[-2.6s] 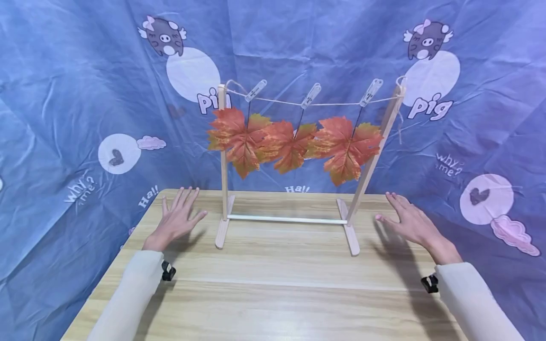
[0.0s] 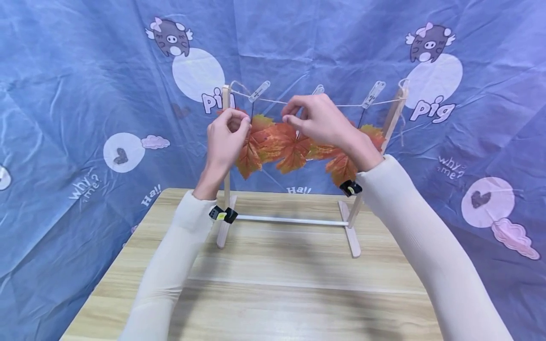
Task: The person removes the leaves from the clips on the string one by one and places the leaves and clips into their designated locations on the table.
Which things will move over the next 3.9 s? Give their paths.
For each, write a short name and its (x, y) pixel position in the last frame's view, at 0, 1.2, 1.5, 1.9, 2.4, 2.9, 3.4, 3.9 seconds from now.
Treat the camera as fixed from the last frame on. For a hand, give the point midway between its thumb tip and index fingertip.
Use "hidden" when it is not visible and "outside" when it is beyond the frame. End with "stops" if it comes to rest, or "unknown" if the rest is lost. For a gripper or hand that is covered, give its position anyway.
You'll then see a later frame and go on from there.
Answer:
orange maple leaf: (253, 147) (256, 143) (256, 147) (257, 149) (257, 150) (255, 151) (253, 156) (253, 163)
pale gray clothespin: (259, 91) (258, 92) (257, 94) (257, 95) (260, 91) (268, 86) (279, 80) (294, 87)
left hand: (252, 116) (255, 102) (256, 103) (257, 104) (257, 105) (255, 103) (252, 106) (248, 113)
right hand: (289, 117) (267, 80) (265, 81) (266, 83) (272, 79) (280, 73) (287, 73) (302, 75)

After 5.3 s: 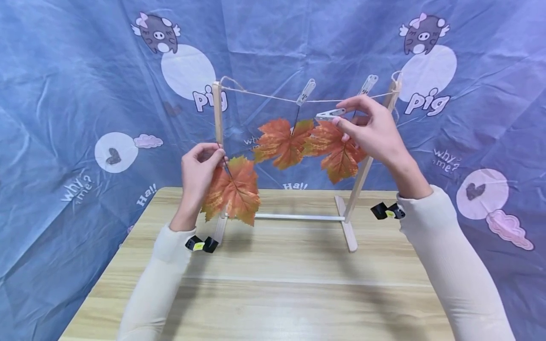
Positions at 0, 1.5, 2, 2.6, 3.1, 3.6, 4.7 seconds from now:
orange maple leaf: (232, 189) (255, 220) (262, 229) (272, 239) (274, 243) stops
pale gray clothespin: (330, 115) (377, 156) (385, 164) (381, 187) (373, 204) (366, 212) (364, 215)
left hand: (226, 149) (238, 189) (245, 200) (251, 215) (252, 224) (254, 230) (253, 230)
right hand: (342, 111) (386, 159) (393, 168) (388, 189) (381, 208) (375, 217) (376, 212)

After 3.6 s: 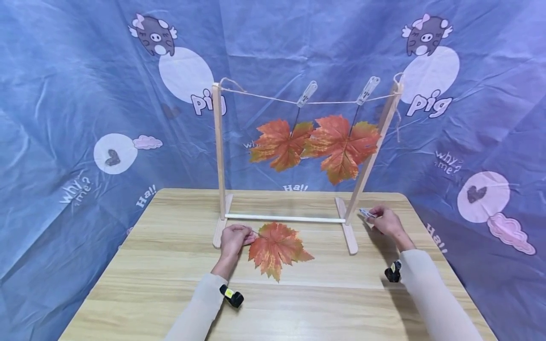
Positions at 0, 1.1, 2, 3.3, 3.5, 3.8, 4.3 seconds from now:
left hand: (254, 232) (253, 232) (260, 211) (280, 164) (283, 156) (289, 143) (299, 120)
right hand: (376, 219) (377, 214) (380, 179) (346, 146) (339, 140) (329, 127) (326, 92)

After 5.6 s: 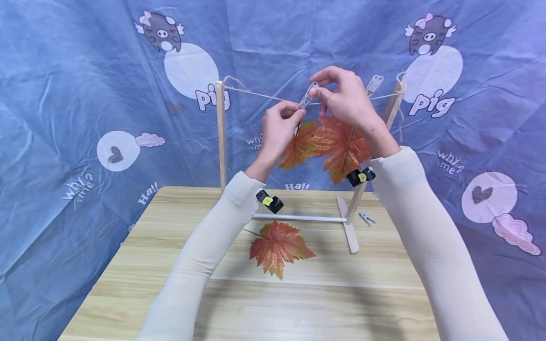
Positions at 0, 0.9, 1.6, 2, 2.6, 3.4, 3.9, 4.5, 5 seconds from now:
orange maple leaf: (299, 147) (297, 151) (291, 151) (285, 154) (277, 166) (274, 188) (277, 199) (279, 210) (279, 218)
pale gray clothespin: (310, 94) (311, 87) (318, 78) (324, 81) (337, 94) (347, 113) (359, 124) (372, 139) (385, 153)
left hand: (309, 108) (306, 103) (299, 104) (292, 107) (278, 117) (269, 142) (266, 157) (266, 171) (264, 180)
right hand: (316, 82) (321, 75) (327, 69) (332, 72) (348, 86) (359, 111) (371, 119) (383, 137) (393, 155)

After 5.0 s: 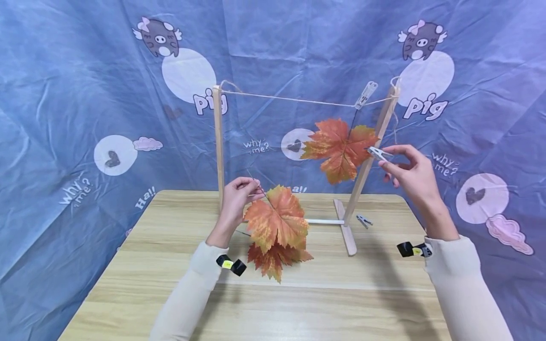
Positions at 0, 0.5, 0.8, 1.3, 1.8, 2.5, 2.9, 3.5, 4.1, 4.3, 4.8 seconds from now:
orange maple leaf: (277, 220) (279, 229) (278, 230) (278, 237) (278, 242) (277, 247) stops
pale gray clothespin: (381, 154) (391, 162) (390, 168) (383, 182) (378, 195) (373, 208) (372, 212) (371, 217) stops
left hand: (263, 183) (262, 193) (260, 197) (262, 204) (262, 212) (261, 221) (260, 224) (261, 227) (255, 223) (251, 218) (251, 204)
right hand: (389, 156) (398, 165) (399, 172) (392, 185) (387, 197) (382, 212) (382, 218) (382, 222) (384, 218) (385, 212) (389, 194)

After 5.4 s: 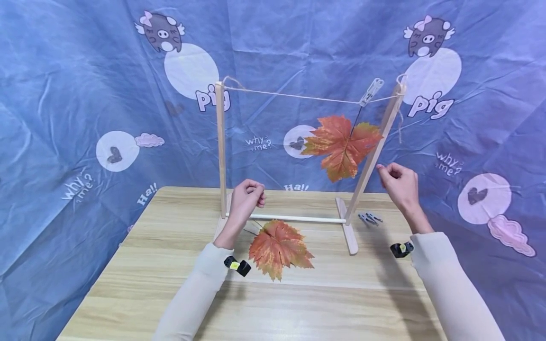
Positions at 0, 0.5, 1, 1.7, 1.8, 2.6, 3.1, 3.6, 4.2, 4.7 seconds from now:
orange maple leaf: (344, 146) (344, 146) (344, 146) (344, 146) (344, 146) (344, 146) (349, 146) (351, 152) (345, 155) (333, 157)
pale gray clothespin: (372, 91) (372, 91) (372, 91) (372, 91) (372, 91) (372, 91) (368, 94) (368, 95) (373, 84) (377, 76)
left hand: (268, 188) (283, 175) (305, 156) (337, 128) (340, 125) (362, 109) (368, 107) (370, 110) (362, 109) (348, 112)
right hand: (390, 173) (395, 153) (393, 128) (394, 93) (394, 87) (385, 73) (378, 79) (380, 80) (388, 69) (389, 70)

